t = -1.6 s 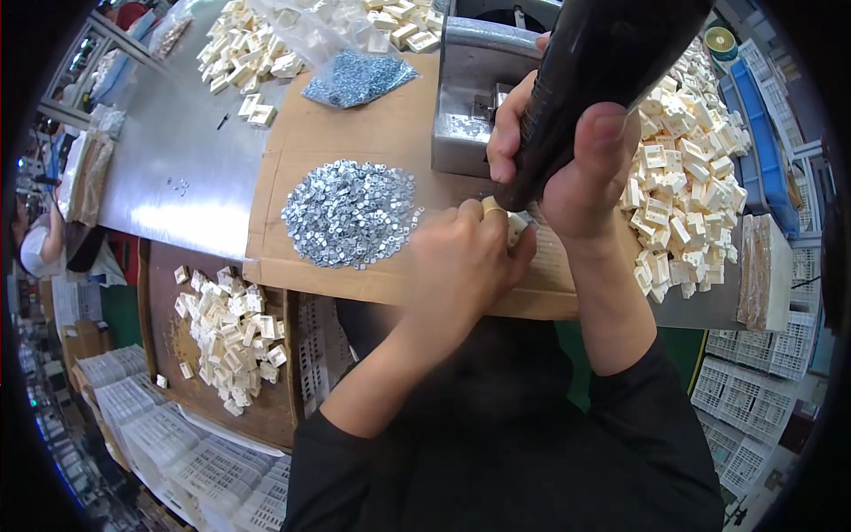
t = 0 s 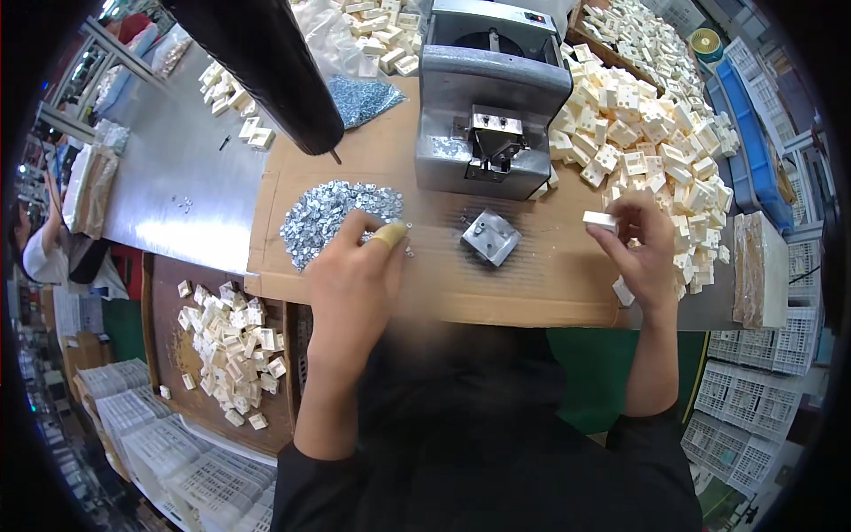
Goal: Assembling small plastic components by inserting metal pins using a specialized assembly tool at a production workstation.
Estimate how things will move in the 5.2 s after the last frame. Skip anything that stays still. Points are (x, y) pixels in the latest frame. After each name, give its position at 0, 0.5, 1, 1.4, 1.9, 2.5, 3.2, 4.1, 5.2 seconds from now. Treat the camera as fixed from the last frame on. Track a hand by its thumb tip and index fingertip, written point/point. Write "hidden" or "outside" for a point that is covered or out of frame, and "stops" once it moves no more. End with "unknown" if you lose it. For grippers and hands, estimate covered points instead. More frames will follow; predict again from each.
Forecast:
black electric screwdriver: (259, 60) (259, 60) (259, 60) (259, 60) (259, 60) (259, 60) (651, 55) (603, 59) (572, 94)
cream plastic housing: (600, 221) (537, 228) (504, 212) (505, 214) (500, 222) (486, 232) (484, 239) (481, 236) (497, 238)
left hand: (401, 245)/(393, 232) (424, 227)/(416, 223) (478, 238)/(474, 231) (481, 236)/(476, 226) (476, 241)/(471, 229) (465, 258)/(454, 220) (482, 270)/(475, 204) (489, 253)/(470, 213) (499, 253)/(467, 236)
right hand: (591, 227)/(611, 213) (529, 237)/(535, 220) (504, 220)/(517, 209) (504, 221)/(513, 206) (504, 234)/(503, 210) (488, 256)/(487, 239) (701, 67)/(571, 30) (659, 78)/(519, 76) (598, 145)/(542, 47)

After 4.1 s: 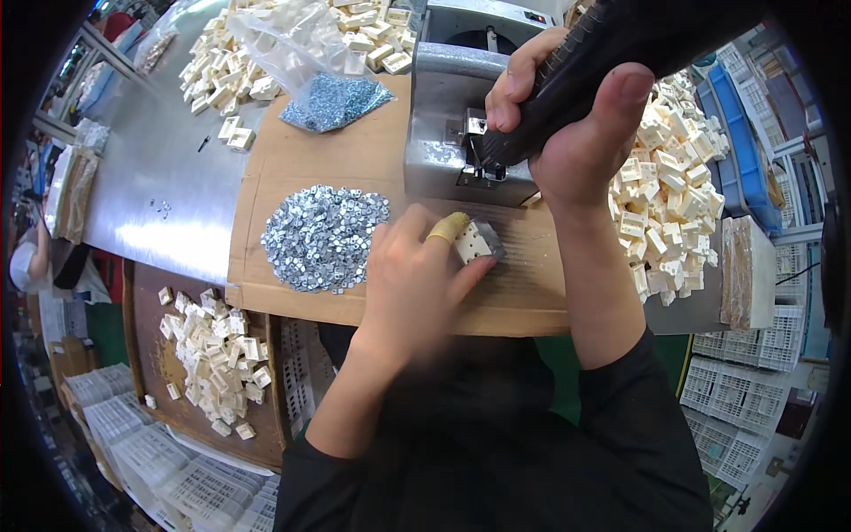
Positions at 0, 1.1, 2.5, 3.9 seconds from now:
black electric screwdriver: (609, 64) (588, 99) (547, 34) (547, 34)
cream plastic housing: (471, 242) (487, 244) (220, 328) hidden
left hand: (479, 260)/(460, 218) (489, 259)/(456, 242) (228, 304)/(213, 293) (448, 241)/(448, 230)
right hand: (679, 94)/(520, 77) (614, 163)/(545, 47) (620, 251)/(608, 229) (622, 176)/(606, 149)

